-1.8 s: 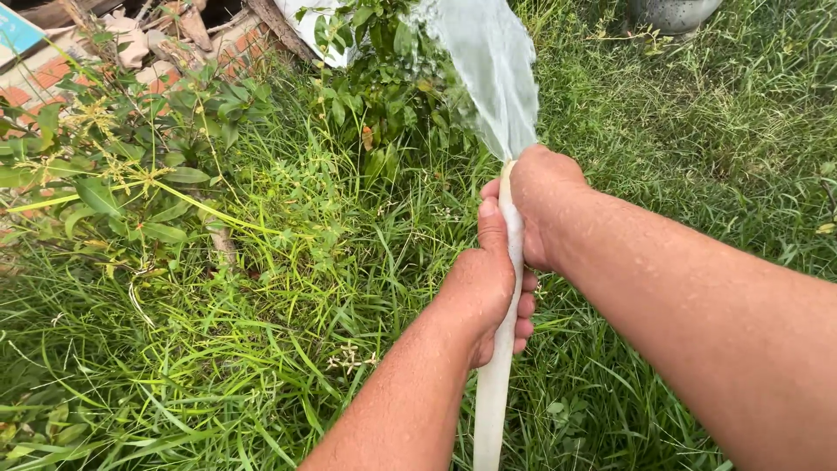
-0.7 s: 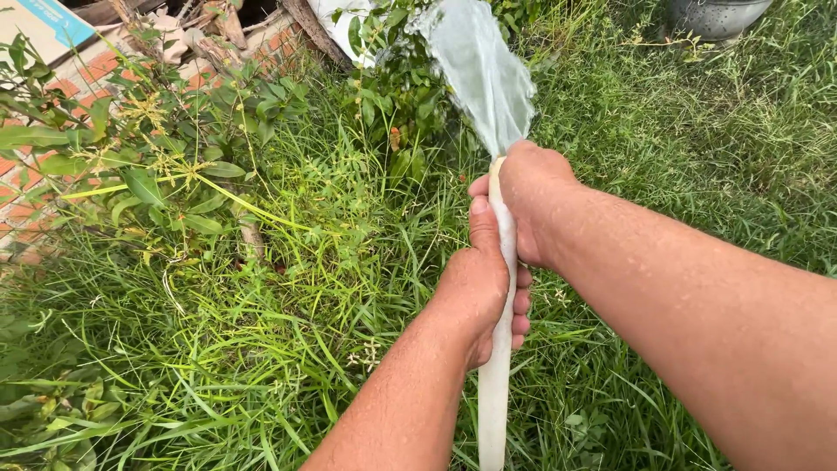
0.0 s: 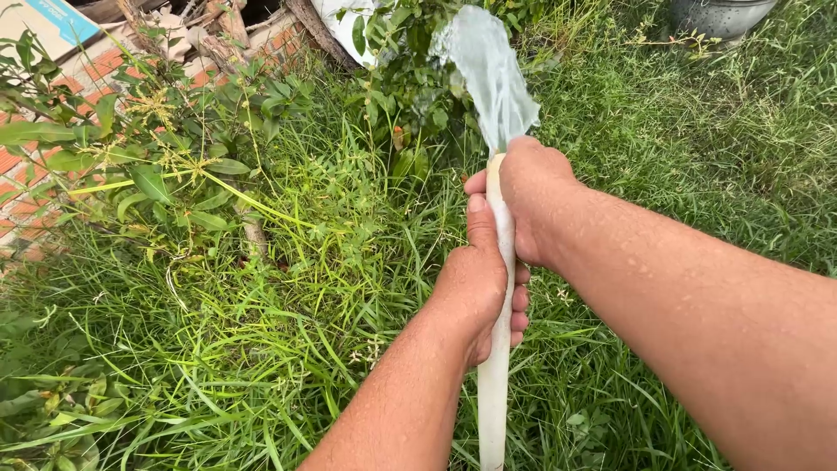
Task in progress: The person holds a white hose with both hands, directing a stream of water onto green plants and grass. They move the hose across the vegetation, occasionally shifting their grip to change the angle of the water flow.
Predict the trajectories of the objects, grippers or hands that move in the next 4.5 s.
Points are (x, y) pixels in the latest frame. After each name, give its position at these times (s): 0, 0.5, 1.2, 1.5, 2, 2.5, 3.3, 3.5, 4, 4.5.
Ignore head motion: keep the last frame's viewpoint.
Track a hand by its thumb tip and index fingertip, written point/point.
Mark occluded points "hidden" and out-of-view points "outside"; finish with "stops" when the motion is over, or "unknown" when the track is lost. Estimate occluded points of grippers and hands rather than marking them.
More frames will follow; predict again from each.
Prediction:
white hose: (505, 306) (498, 306) (484, 303) stops
left hand: (477, 203)/(522, 276) (466, 203)/(513, 277) (444, 200)/(499, 273) (437, 200)/(495, 271) stops
right hand: (519, 153)/(478, 183) (505, 155)/(469, 184) (479, 144)/(443, 181) (471, 143)/(436, 182) (472, 142)/(435, 181) stops

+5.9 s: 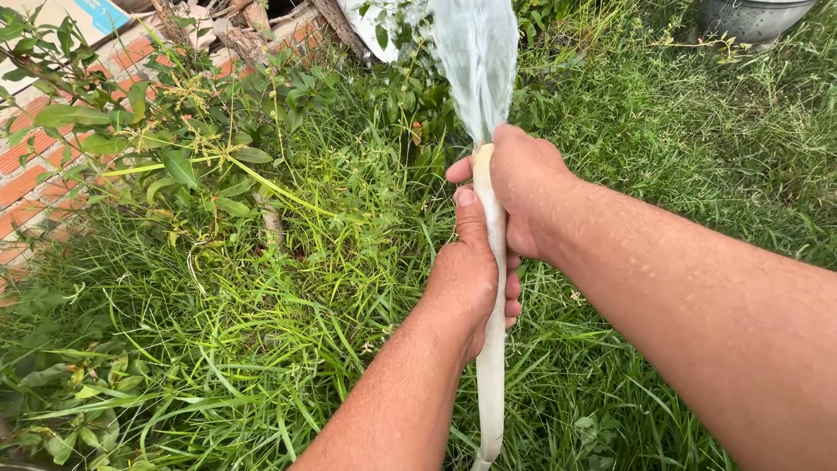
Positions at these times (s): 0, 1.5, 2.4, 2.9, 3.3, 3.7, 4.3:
white hose: (500, 300) (497, 303) (493, 304) (449, 307) (394, 317) (364, 325) (345, 329)
left hand: (463, 194)/(515, 266) (460, 198)/(512, 269) (452, 200)/(508, 269) (389, 217)/(458, 265) (316, 239)/(394, 273) (276, 254)/(360, 278) (242, 265)/(335, 284)
right hand: (500, 141)/(461, 174) (497, 144)/(460, 177) (489, 150)/(455, 181) (415, 149)/(382, 192) (334, 152)/(298, 208) (289, 165)/(255, 226) (251, 175)/(224, 237)

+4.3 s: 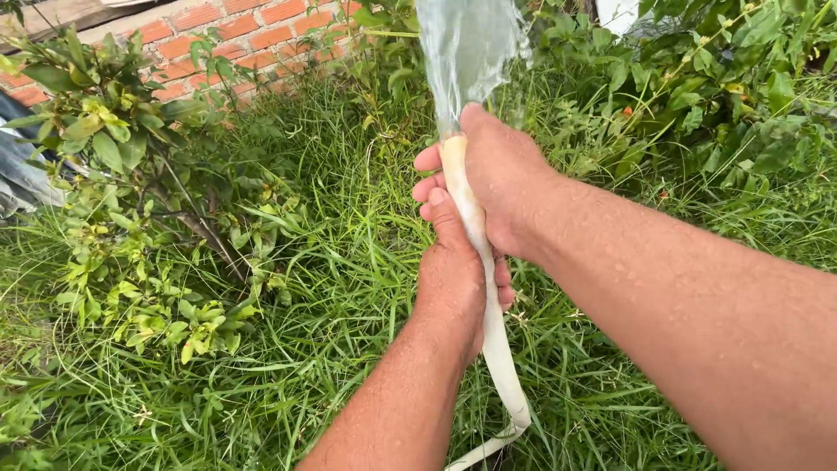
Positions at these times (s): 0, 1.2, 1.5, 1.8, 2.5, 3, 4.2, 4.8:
left hand: (431, 196)/(500, 248) (411, 195)/(492, 242) (411, 196)/(494, 242) (416, 194)/(494, 242) (430, 188)/(500, 235) (445, 185)/(513, 225) (443, 186)/(512, 221) (439, 187)/(512, 222)
right hand: (473, 114)/(427, 164) (461, 118)/(412, 176) (466, 121)/(417, 178) (468, 123)/(420, 178) (484, 119)/(430, 174) (505, 117)/(446, 172) (504, 120)/(445, 179) (516, 113)/(443, 181)

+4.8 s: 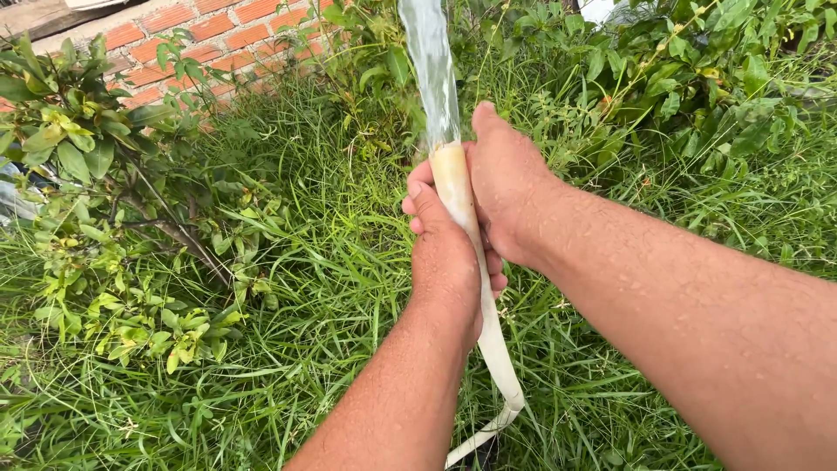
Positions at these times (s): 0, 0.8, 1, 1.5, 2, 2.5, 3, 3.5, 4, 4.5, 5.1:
white hose: (487, 294) (482, 294) (482, 293) (483, 294) (483, 295) (487, 298) (500, 300) stops
left hand: (414, 185)/(490, 217) (408, 184)/(481, 214) (407, 188)/(481, 213) (405, 183)/(455, 177) (408, 188)/(481, 208) (411, 184)/(475, 197) (431, 189)/(502, 223) (437, 192)/(509, 227) (435, 190)/(507, 218) (433, 189)/(504, 218) (429, 191)/(501, 222)
right hand: (487, 107)/(417, 178) (466, 115)/(410, 181) (465, 115)/(410, 182) (467, 113)/(410, 181) (465, 116)/(408, 184) (471, 119)/(417, 185) (492, 121)/(434, 185) (496, 121)/(437, 188) (495, 119)/(434, 187) (496, 121)/(436, 185) (486, 132)/(434, 187)

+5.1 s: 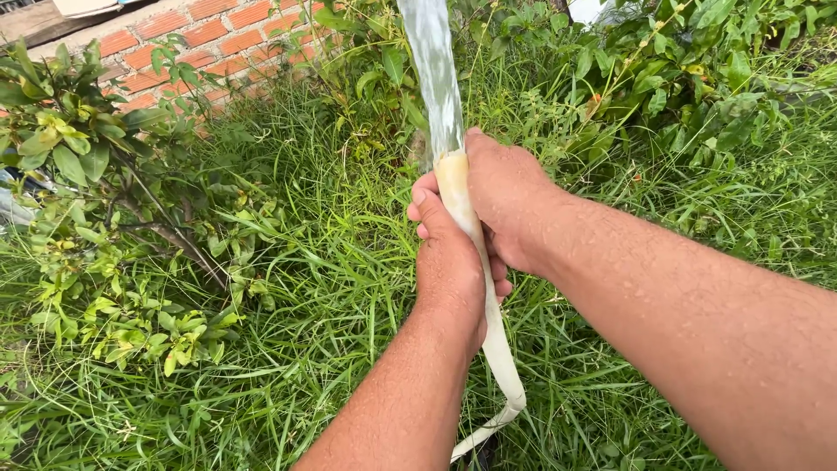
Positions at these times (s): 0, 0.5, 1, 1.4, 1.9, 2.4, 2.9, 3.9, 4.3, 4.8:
white hose: (492, 301) (491, 300) (490, 300) (486, 301) (468, 303) (424, 318) (384, 338) (353, 349) (352, 348) (410, 312)
left hand: (421, 191)/(493, 222) (419, 189)/(491, 217) (417, 189)/(484, 205) (415, 195)/(490, 222) (387, 202)/(465, 222) (315, 235)/(394, 232) (269, 275)/(355, 272) (229, 312)/(316, 294) (232, 312)/(318, 296) (328, 219)/(397, 239)
right hand: (476, 132)/(425, 187) (474, 130)/(422, 187) (474, 130)/(420, 188) (465, 134)/(416, 191) (437, 138)/(390, 202) (354, 169)/(322, 243) (293, 207)/(271, 280) (240, 243)/(232, 317) (242, 242)/(235, 317) (366, 161)/(342, 217)

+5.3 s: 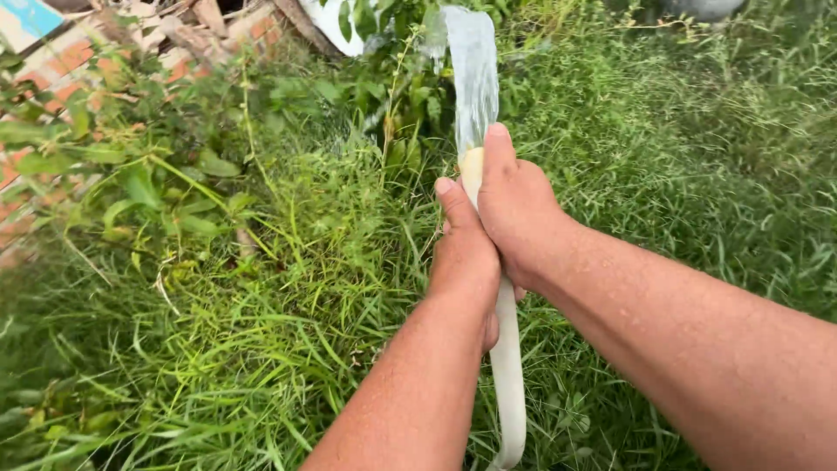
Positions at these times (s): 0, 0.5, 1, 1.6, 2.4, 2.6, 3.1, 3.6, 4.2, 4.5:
white hose: (506, 304) (663, 305) (717, 329) (731, 334) (722, 335) (725, 335) (729, 341) (736, 356) stops
left hand: (445, 184)/(510, 222) (640, 202)/(671, 307) (757, 228)/(727, 339) (784, 246)/(734, 351) (768, 253)/(717, 354) (775, 252)/(721, 356) (780, 245)/(731, 359) (793, 258)/(739, 374) (784, 267)/(737, 378) (787, 271)/(738, 382)
right hand: (500, 129)/(460, 187) (715, 126)/(661, 165) (818, 173)/(770, 194) (834, 186)/(799, 214) (831, 203)/(782, 217) outside/(779, 221) outside/(786, 212) outside/(796, 227) outside/(799, 233) outside/(798, 237)

